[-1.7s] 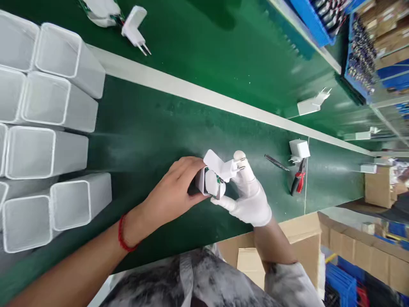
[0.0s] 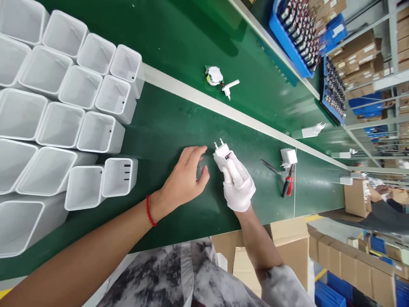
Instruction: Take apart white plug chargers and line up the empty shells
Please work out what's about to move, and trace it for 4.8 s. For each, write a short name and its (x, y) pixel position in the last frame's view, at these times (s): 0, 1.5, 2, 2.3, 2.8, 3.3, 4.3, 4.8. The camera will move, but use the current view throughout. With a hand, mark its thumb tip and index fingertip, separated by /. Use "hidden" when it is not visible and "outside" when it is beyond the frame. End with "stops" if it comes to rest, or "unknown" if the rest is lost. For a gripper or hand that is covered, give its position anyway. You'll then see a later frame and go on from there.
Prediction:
white charger with loose plug cap: (222, 159) (232, 150) (269, 63) (295, 116) stops
circuit board with white plug cap: (215, 76) (215, 76) (253, 100) (265, 107) (280, 140) (271, 187) (234, 171) (232, 165)
white charger shell: (120, 177) (120, 177) (120, 177) (120, 177) (124, 174) (212, 174) stops
left hand: (205, 166)/(210, 149) (204, 163)/(213, 150) (204, 164)/(215, 155) (205, 164)/(215, 155) (120, 186)/(134, 162) (215, 186)/(221, 162) (214, 184)/(218, 164) (212, 183)/(218, 164)
right hand: (228, 171)/(229, 160) (220, 155)/(225, 145) (248, 85)/(259, 80) (261, 112)/(267, 107) (269, 148)/(280, 132) (252, 192)/(265, 165) (231, 181)/(225, 171) (226, 181)/(223, 168)

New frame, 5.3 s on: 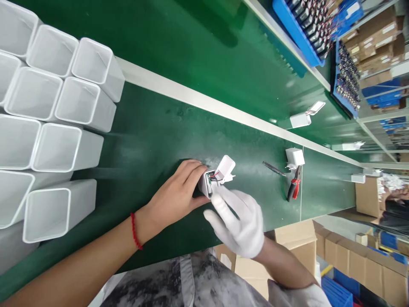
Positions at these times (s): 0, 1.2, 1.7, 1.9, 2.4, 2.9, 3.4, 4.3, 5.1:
circuit board with white plug cap: (215, 179) hidden (223, 174) (223, 173) (225, 175) (223, 175) (223, 177) hidden hidden
white charger shell: (208, 183) hidden (218, 175) (218, 176) (221, 178) (220, 178) (220, 182) (249, 176) (266, 67)
left hand: (209, 194)/(210, 172) (199, 187)/(200, 157) (205, 182)/(207, 166) (208, 184)/(210, 169) (209, 182)/(211, 169) (209, 182)/(213, 171) (209, 184)/(212, 170) (203, 181)/(211, 167) (201, 180)/(208, 170)

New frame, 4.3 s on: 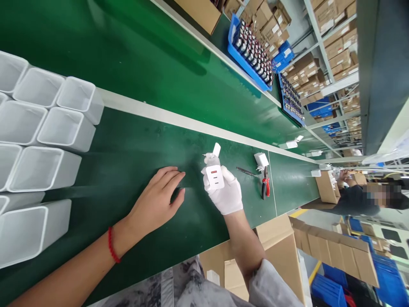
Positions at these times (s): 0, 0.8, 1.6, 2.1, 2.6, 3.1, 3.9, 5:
white charger shell: (215, 176) (222, 96) (283, 135) stops
white charger with loose plug cap: (261, 160) (261, 160) (261, 160) (258, 159) (255, 158) (228, 177) (210, 187) (216, 191)
red and black pliers: (265, 185) (265, 185) (269, 179) (267, 208) (270, 211) hidden hidden (229, 199)
left hand: (181, 189)/(187, 175) (179, 188)/(185, 178) (213, 193)/(213, 168) (249, 160)/(265, 156) (254, 164)/(263, 159) (234, 185)/(240, 168) (210, 191)/(223, 177) (214, 193)/(228, 182)
right hand: (220, 166)/(204, 159) (214, 107)/(226, 94) (265, 183)/(269, 171) (268, 209)/(264, 212) (265, 220)/(259, 211) unknown

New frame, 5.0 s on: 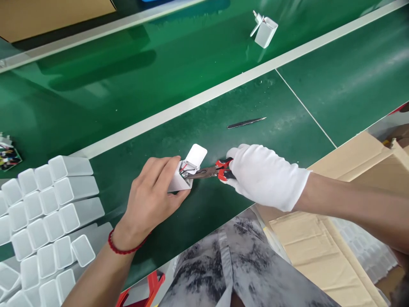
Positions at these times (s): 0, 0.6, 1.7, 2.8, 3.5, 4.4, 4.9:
white charger with loose plug cap: (182, 176) (187, 188) (196, 233) (201, 250) (183, 191) (148, 155) (152, 156)
red and black pliers: (219, 171) (219, 182) (248, 223) (253, 240) (244, 174) (282, 126) (285, 124)
left hand: (184, 178)/(184, 161) (179, 183)/(181, 179) (172, 237)/(187, 211) (170, 259)/(189, 237) (169, 199)/(170, 189) (99, 146)/(141, 153) (107, 146)/(149, 152)
right hand: (231, 175)/(239, 168) (229, 181)/(227, 167) (255, 220)/(255, 216) (272, 240)/(264, 242) (259, 172)/(237, 159) (277, 130)/(288, 118) (278, 128)/(293, 112)

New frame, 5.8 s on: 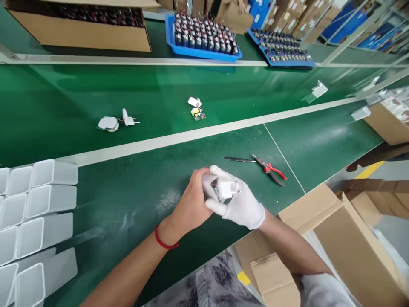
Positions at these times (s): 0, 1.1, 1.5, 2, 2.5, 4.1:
white charger with loose plug cap: (216, 188) (248, 133) stops
circuit board with white plug cap: (198, 113) (221, 104) (196, 142) (196, 182) (186, 207) (153, 212)
circuit board with white plug cap: (109, 124) (147, 116) (160, 161) (160, 165) stops
white charger shell: (45, 233) (45, 233) (45, 233) (56, 220) (173, 210) (177, 213)
left hand: (222, 201)/(213, 167) (154, 122)/(147, 107) (169, 169)/(157, 143) (57, 241)/(56, 244) (174, 226)/(167, 205) (170, 220)/(163, 199)
right hand: (204, 203)/(203, 175) (215, 108)/(224, 99) (195, 138)/(196, 117) (197, 184)/(199, 147) (193, 221)/(204, 165) unknown

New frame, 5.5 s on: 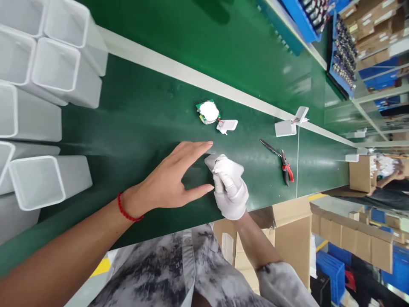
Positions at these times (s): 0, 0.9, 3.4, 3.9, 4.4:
white charger shell: (215, 164) (224, 168) hidden hidden hidden
left hand: (211, 183)/(218, 145) (212, 172)/(213, 154) unknown
right hand: (214, 180)/(213, 166) (240, 162)/(231, 145) unknown

